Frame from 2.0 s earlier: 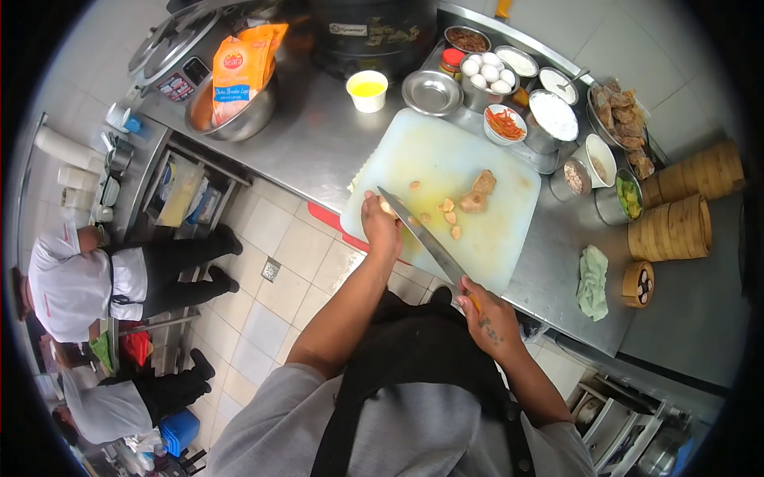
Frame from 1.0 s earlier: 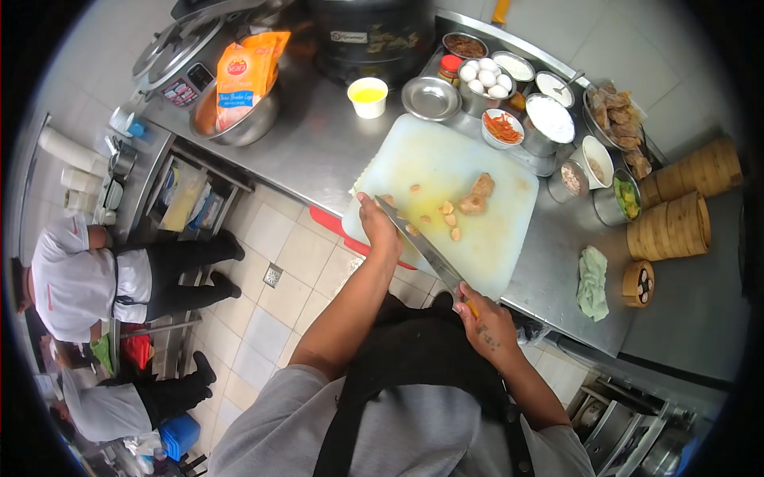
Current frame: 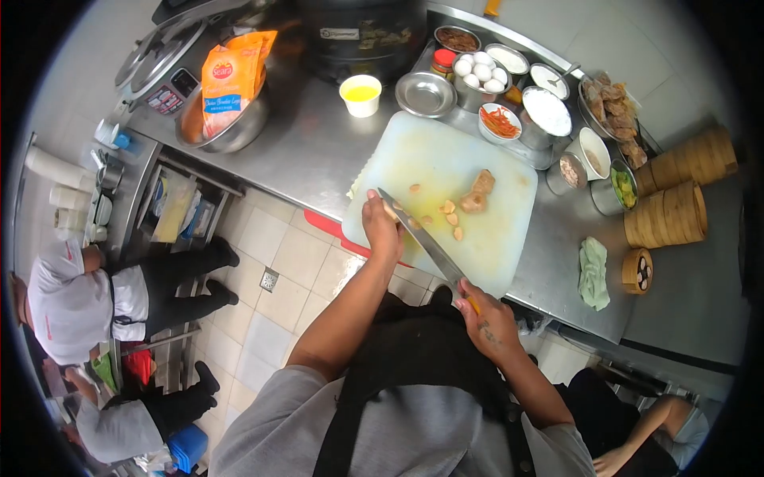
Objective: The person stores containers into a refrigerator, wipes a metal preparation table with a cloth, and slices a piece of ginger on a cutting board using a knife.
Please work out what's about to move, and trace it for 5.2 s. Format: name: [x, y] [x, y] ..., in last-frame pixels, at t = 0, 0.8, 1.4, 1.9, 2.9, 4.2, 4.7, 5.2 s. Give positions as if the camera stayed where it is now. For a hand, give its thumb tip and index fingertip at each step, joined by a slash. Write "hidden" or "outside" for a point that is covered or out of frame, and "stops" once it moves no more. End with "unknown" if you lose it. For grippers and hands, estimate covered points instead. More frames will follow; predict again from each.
knife with yellow handle: [434, 250] [417, 239] [467, 248] [472, 212] [479, 215] [477, 226] [474, 219] [488, 251]
small peeled ginger chunk: [389, 209] [386, 208] [363, 196] [411, 198] [410, 186] [407, 196] [426, 213] [424, 219]
left hand: [368, 188]/[387, 192] [371, 188]/[390, 192] [379, 195]/[366, 183] [416, 199]/[413, 191] [393, 175]/[408, 173] [383, 186]/[398, 184] [410, 198]/[419, 204] [408, 206]/[421, 205]
right hand: [462, 297]/[466, 279] [434, 292]/[443, 273] [486, 270]/[485, 262] [505, 245]/[502, 238] [516, 244]/[513, 227] [522, 259]/[515, 241] [510, 254]/[502, 241] [529, 283]/[522, 267]

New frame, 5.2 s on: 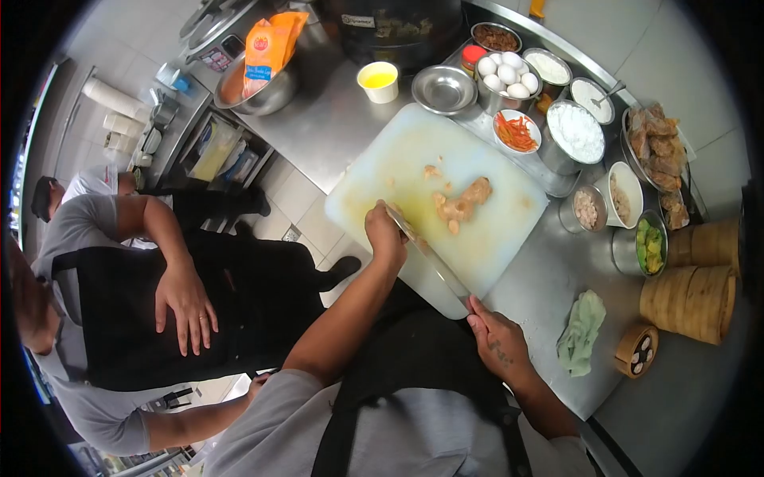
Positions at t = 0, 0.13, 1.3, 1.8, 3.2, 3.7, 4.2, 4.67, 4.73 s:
knife with yellow handle: [438, 265] [435, 259] [414, 258] [423, 241] [408, 231] [411, 249] [411, 253] [418, 234] [415, 241]
small peeled ginger chunk: [393, 215] [395, 221] [379, 200] [389, 208] [384, 204] [372, 199] [375, 194] [385, 204] [381, 201]
left hand: [380, 198]/[394, 200] [388, 205]/[400, 207] [363, 181]/[383, 185] [372, 188]/[386, 198] [364, 192]/[379, 197] [354, 179]/[367, 185] [350, 178]/[368, 186] [368, 182]/[380, 192] [365, 179]/[377, 189]
right hand: [472, 315]/[473, 296] [466, 306]/[466, 288] [435, 311]/[442, 292] [438, 293]/[445, 278] [424, 278]/[430, 264] [432, 305]/[441, 287] [434, 315]/[444, 295] [436, 285]/[443, 270] [436, 294]/[444, 278]

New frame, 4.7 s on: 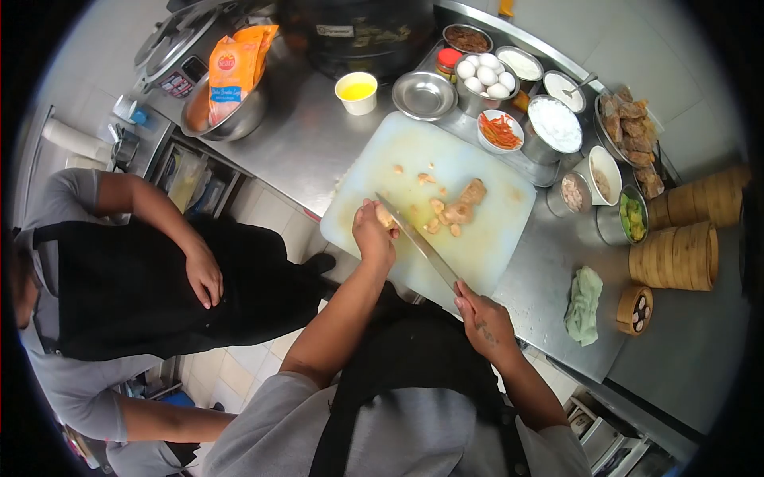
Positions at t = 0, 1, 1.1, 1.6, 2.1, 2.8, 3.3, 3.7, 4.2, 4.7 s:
knife with yellow handle: [429, 252] [441, 246] [443, 244] [465, 232] [479, 257] [408, 275] [408, 279] [429, 287] [453, 267] [480, 285]
small peeled ginger chunk: [384, 216] [303, 412] [286, 471] [284, 461] [300, 354] [337, 206] [358, 220] [361, 220] [365, 220] [368, 221]
left hand: [366, 196]/[379, 204] [280, 434]/[260, 404] outside/[240, 451] [284, 466]/[258, 458] [430, 278]/[466, 233] [322, 178]/[341, 189] [339, 207]/[352, 209] [357, 215]/[370, 216] [425, 282]/[432, 234] [379, 219]/[375, 208]
right hand: [460, 298]/[462, 282] [475, 279]/[475, 265] [476, 270]/[483, 265] [467, 247]/[464, 233] [509, 298]/[512, 271] [429, 319]/[437, 309] [440, 338]/[445, 314] [460, 344]/[467, 318] [474, 308]/[483, 281] [493, 329]/[500, 306]

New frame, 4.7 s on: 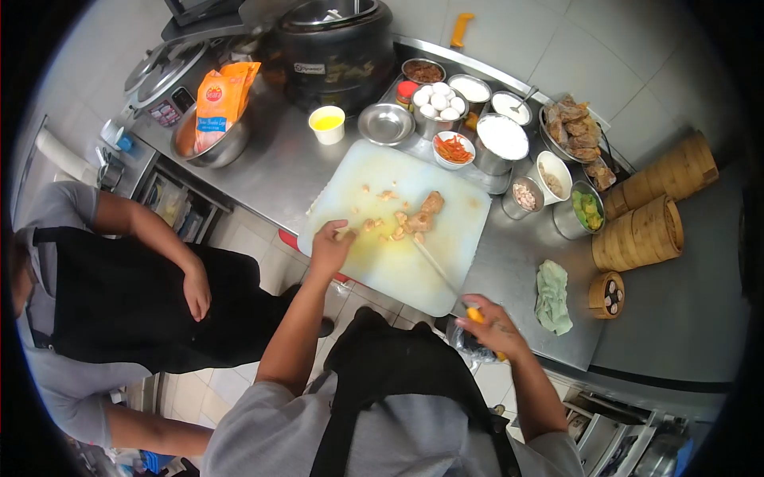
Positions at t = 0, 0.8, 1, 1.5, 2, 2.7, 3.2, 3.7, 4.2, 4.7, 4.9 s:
knife with yellow handle: [444, 277] [422, 238] [445, 242] [488, 291] [482, 260] [511, 267] [441, 291] [440, 298] [414, 274] [425, 276] [421, 285]
small peeled ginger chunk: [340, 234] [361, 242] [363, 222] [371, 142] [389, 125] stops
large knobby ginger root: [426, 211] [426, 211] [426, 211] [426, 211] [426, 211] [433, 206] [393, 261] [397, 259] [386, 264] [387, 256] [383, 257]
left hand: [350, 229]/[346, 221] [363, 251]/[357, 226] [371, 228]/[360, 206] [384, 140]/[364, 135] [478, 274]/[476, 233] [433, 223]/[425, 199] [388, 275]/[385, 249] [386, 272]/[384, 257] [384, 271]/[381, 257] [383, 263]/[382, 246] [380, 264]/[382, 246]
right hand: [461, 314]/[466, 295] [431, 262]/[432, 252] [452, 269]/[453, 258] [484, 324]/[484, 313] [480, 298]/[474, 296] [504, 303]/[501, 301] [468, 331]/[475, 330] [468, 325]/[474, 321] [441, 302]/[443, 297] [451, 307]/[455, 305] [451, 319]/[456, 319]

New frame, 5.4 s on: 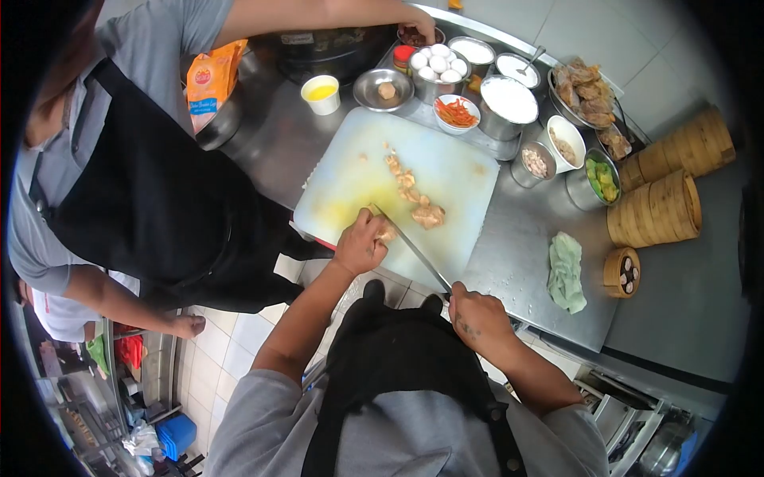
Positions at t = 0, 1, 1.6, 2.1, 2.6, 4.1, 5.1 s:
knife with yellow handle: [424, 259] [424, 237] [407, 245] [419, 243] [417, 243] [427, 236] [431, 237]
large knobby ginger root: [384, 231] [392, 237] [359, 227] [386, 226] [388, 229] [383, 227] [377, 217]
left hand: [378, 240]/[382, 218] [389, 235]/[393, 209] [369, 232]/[355, 212] [381, 229]/[381, 214] [380, 230]/[381, 214] [386, 219]/[375, 210] [371, 200]/[371, 207]
right hand: [457, 299]/[463, 298] [447, 269]/[450, 265] [431, 271]/[434, 267] [446, 275]/[453, 276] [449, 276]/[450, 274] [442, 260]/[445, 259] [447, 274]/[453, 269]

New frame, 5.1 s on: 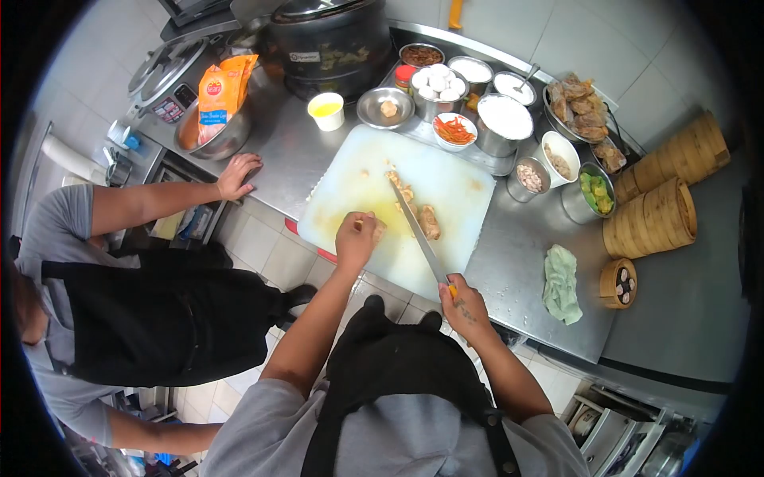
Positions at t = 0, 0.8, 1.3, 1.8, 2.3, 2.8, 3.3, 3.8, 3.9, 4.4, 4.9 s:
knife with yellow handle: [427, 248] [414, 262] [411, 267] [394, 247] [424, 246] [404, 260] [402, 269] [397, 237] [396, 244] [397, 230] [393, 265]
large knobby ginger root: [376, 229] [375, 239] [375, 240] [375, 236] [370, 232] [369, 238] [366, 224] [374, 235] [368, 233] [375, 240] [355, 227]
left hand: [371, 213]/[371, 220] [362, 229]/[364, 224] [363, 230]/[364, 224] [365, 230]/[366, 223] [375, 228]/[366, 217] [351, 214]/[373, 215] [350, 210]/[365, 212] [358, 218]/[373, 221] [352, 216]/[367, 218] [357, 221]/[374, 225] [336, 212]/[355, 208]
right hand: [442, 284]/[448, 279] [434, 296]/[438, 296] [438, 299]/[444, 300] [411, 270]/[416, 270] [438, 271]/[443, 274] [431, 300]/[437, 278] [435, 313]/[438, 288] [419, 275]/[420, 254] [423, 282]/[423, 260] [420, 269]/[421, 251] [429, 312]/[430, 288]

